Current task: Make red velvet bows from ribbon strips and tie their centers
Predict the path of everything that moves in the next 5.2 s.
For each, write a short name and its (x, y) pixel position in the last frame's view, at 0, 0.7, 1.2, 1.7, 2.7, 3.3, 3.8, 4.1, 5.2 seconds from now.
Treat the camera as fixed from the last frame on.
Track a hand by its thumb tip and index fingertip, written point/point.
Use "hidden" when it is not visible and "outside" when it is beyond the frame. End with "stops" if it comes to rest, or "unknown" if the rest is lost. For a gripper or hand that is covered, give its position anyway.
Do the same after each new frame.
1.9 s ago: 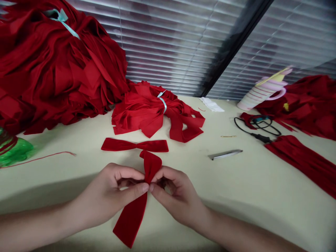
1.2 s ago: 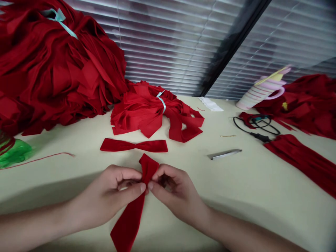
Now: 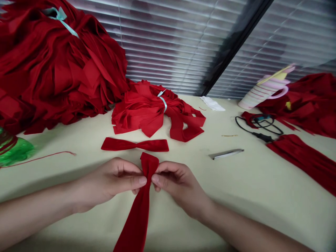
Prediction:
red velvet bow: (147, 182) (143, 194) (146, 176) (148, 165) (148, 180) (149, 178) (148, 179) (148, 179) (151, 162)
left hand: (149, 176)/(149, 187) (148, 197)/(144, 200) (137, 178)/(136, 181) (135, 157)/(134, 155) (149, 176)/(146, 186) (150, 178)/(149, 184) (149, 180)/(146, 188) (149, 178)/(146, 187) (120, 154)/(121, 152)
right hand: (151, 179)/(154, 182) (157, 194)/(159, 152) (161, 173)/(165, 172) (164, 167)/(166, 166) (151, 175)/(152, 189) (155, 178)/(153, 178) (158, 180)/(149, 186) (153, 176)/(149, 186) (173, 165)/(169, 154)

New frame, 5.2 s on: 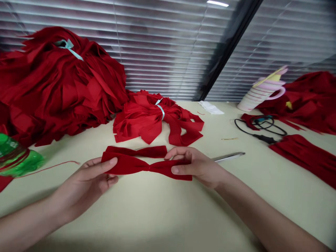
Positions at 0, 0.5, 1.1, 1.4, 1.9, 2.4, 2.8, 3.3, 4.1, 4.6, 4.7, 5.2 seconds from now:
red velvet bow: (149, 167) (137, 164) (136, 163) (136, 163) (136, 163) (134, 164) (132, 156) (136, 151) stops
left hand: (120, 161)/(121, 159) (110, 165)/(104, 168) (109, 161)/(103, 153) (106, 164)/(106, 158) (103, 165)/(107, 155) (113, 177)/(120, 163) (105, 176)/(114, 166) (105, 181)/(116, 180) (112, 178)/(121, 157) stops
right hand: (169, 170)/(166, 159) (161, 160)/(167, 156) (164, 157)/(174, 158) (168, 157)/(170, 158) (169, 155)/(170, 157) (151, 172)/(145, 163) (140, 158)/(136, 154) (140, 152)/(138, 151) (156, 133)/(154, 134) (153, 156)/(148, 143) (155, 155)/(147, 142) (167, 151)/(161, 150)

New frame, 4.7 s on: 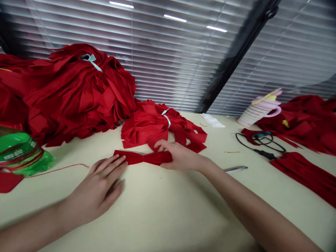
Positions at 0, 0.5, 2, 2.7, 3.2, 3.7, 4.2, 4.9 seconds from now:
red velvet bow: (143, 158) (143, 158) (146, 161) (310, 209) (311, 189) (311, 189) hidden hidden
red velvet bow: (143, 156) (143, 156) (145, 159) (309, 207) (310, 187) (310, 187) hidden hidden
left hand: (121, 184)/(130, 163) (122, 184)/(130, 163) (118, 177)/(124, 156) (121, 178)/(125, 157) (120, 178)/(124, 157) (119, 179)/(124, 157) (120, 179)/(125, 158) (121, 181)/(127, 169)
right hand: (163, 164)/(155, 150) (174, 160)/(169, 159) (149, 166)/(144, 167) (315, 219)/(311, 211) (308, 193)/(310, 188) (308, 192)/(312, 187) (243, 158)/(241, 154) (168, 138)/(168, 133)

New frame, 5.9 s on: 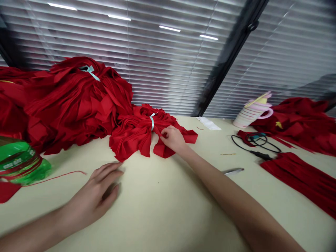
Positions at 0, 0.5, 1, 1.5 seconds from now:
right hand: (159, 135)/(161, 133) (158, 136)/(159, 133) (172, 113)/(173, 123) (178, 109)/(178, 118)

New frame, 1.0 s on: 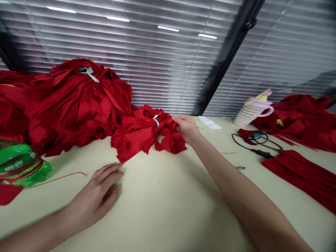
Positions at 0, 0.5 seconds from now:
right hand: (171, 114)/(173, 123) (177, 109)/(178, 118)

